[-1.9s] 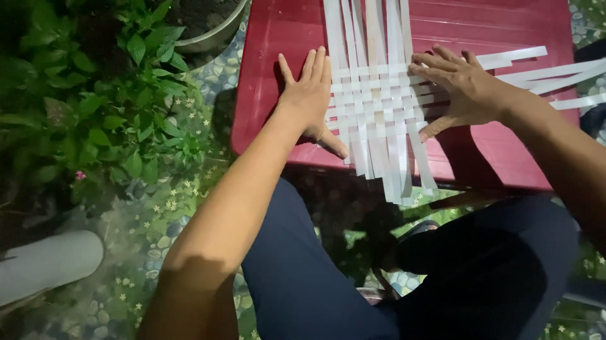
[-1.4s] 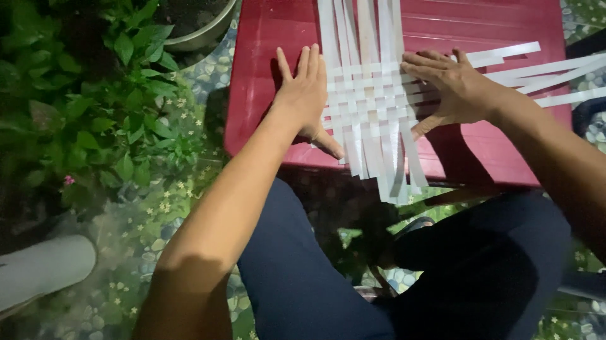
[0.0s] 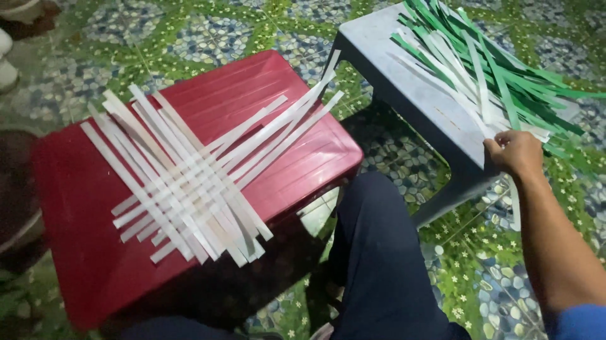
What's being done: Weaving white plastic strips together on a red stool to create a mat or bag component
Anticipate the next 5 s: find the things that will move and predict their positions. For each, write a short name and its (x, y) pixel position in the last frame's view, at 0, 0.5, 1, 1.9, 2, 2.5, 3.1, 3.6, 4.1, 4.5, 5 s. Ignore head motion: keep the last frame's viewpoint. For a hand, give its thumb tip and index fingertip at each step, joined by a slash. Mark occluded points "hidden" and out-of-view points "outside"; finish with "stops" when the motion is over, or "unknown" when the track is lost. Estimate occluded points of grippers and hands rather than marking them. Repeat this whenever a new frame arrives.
white plastic strip: (513, 189) hidden hidden (381, 184) (376, 186) (355, 197) (352, 197) (354, 190) (358, 175) (379, 174) (345, 182)

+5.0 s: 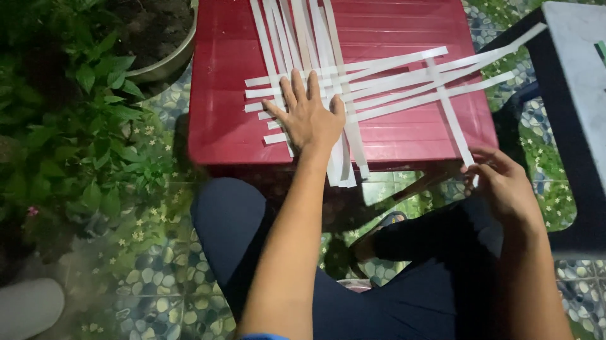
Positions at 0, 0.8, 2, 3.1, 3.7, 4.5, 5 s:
white plastic strip: (471, 167) (421, 176) (396, 195) (392, 192) (390, 190) (394, 190) (395, 185)
left hand: (336, 97)/(311, 71) (338, 101)/(345, 74) (345, 115)/(372, 97) (352, 113)/(368, 98) (349, 114)/(366, 96) (349, 113)/(363, 99) (347, 112)/(362, 101)
right hand: (472, 170)/(465, 153) (420, 176)/(416, 169) (411, 128)/(414, 123) (386, 85)/(386, 75) (386, 84)/(393, 76) (365, 74)/(387, 79) (361, 80)/(381, 82)

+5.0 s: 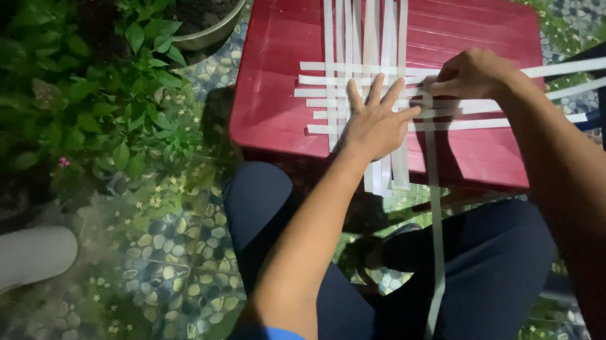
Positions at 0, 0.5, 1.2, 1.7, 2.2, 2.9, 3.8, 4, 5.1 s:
white plastic strip: (436, 203) (430, 205) (482, 207) (470, 208) (431, 204) (474, 196) (456, 200) (455, 199) (453, 189)
left hand: (405, 119)/(421, 110) (405, 122)/(410, 123) (405, 121)/(421, 112) (406, 121)/(422, 107) (406, 121)/(419, 113) (394, 124)/(397, 134) (416, 122)/(418, 114) (415, 122)/(407, 125) (415, 124)/(405, 120)
right hand: (423, 87)/(442, 92) (424, 90)/(434, 89) (437, 94)/(434, 86) (439, 98)/(438, 88) (442, 94)/(438, 89) (440, 62)/(438, 67) (419, 82)/(423, 73) (416, 77)/(419, 73) (399, 73)/(403, 64)

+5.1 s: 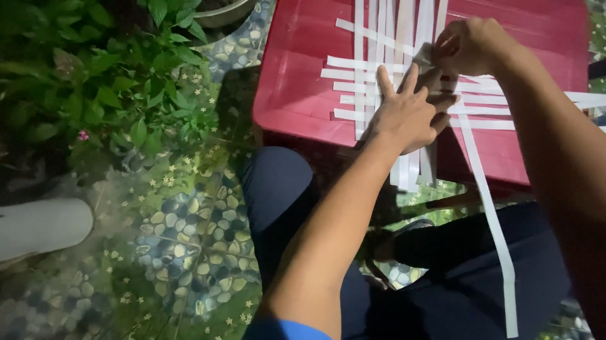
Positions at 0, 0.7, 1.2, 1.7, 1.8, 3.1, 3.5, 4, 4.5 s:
white plastic strip: (483, 189) (497, 231) (497, 231) (487, 192) (483, 193) (502, 173) (506, 168) stops
left hand: (450, 117)/(437, 112) (443, 120)/(426, 120) (449, 114)/(448, 106) (451, 116)/(457, 98) stops
right hand: (434, 61)/(439, 51) (372, 53)/(359, 36) (472, 64)/(465, 49) (470, 49)/(469, 54) (466, 48)/(462, 48) (451, 64)/(453, 52) (459, 66)/(448, 51) (457, 61)/(448, 53) (454, 59)/(447, 52)

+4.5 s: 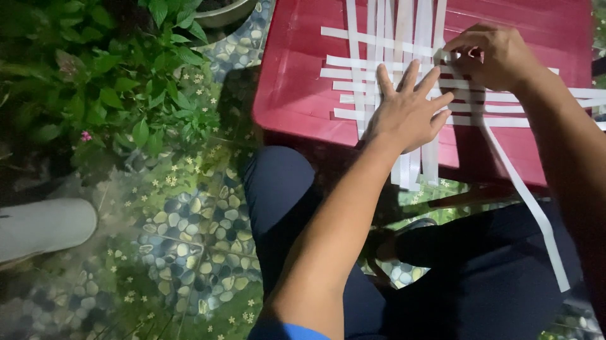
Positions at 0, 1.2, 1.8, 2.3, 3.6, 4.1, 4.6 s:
white plastic strip: (507, 163) (470, 160) (453, 120) (451, 116) (446, 121) stops
left hand: (449, 110)/(454, 93) (449, 110)/(458, 85) (452, 107)/(458, 91) (451, 108)/(460, 84) (417, 112)/(417, 120) (410, 111)/(407, 129) (428, 113)/(416, 122)
right hand: (455, 56)/(447, 50) (467, 178)/(473, 161) (437, 140)/(449, 138) (445, 137)/(448, 135) (401, 48)/(395, 29) (408, 48)/(408, 38) (407, 57)/(407, 45)

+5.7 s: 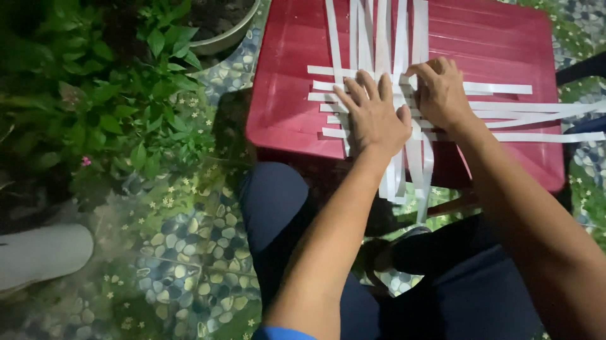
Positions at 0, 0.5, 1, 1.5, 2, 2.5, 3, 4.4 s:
white plastic strip: (426, 127) (425, 119) (421, 110) (426, 105) (428, 104) (424, 100) (430, 104) (429, 120)
right hand: (428, 87)/(408, 73) (426, 85)/(408, 76) (426, 144)/(414, 78) (420, 145)/(410, 81) (438, 141)/(426, 72) (434, 139)/(418, 66) (432, 145)/(421, 68) unknown

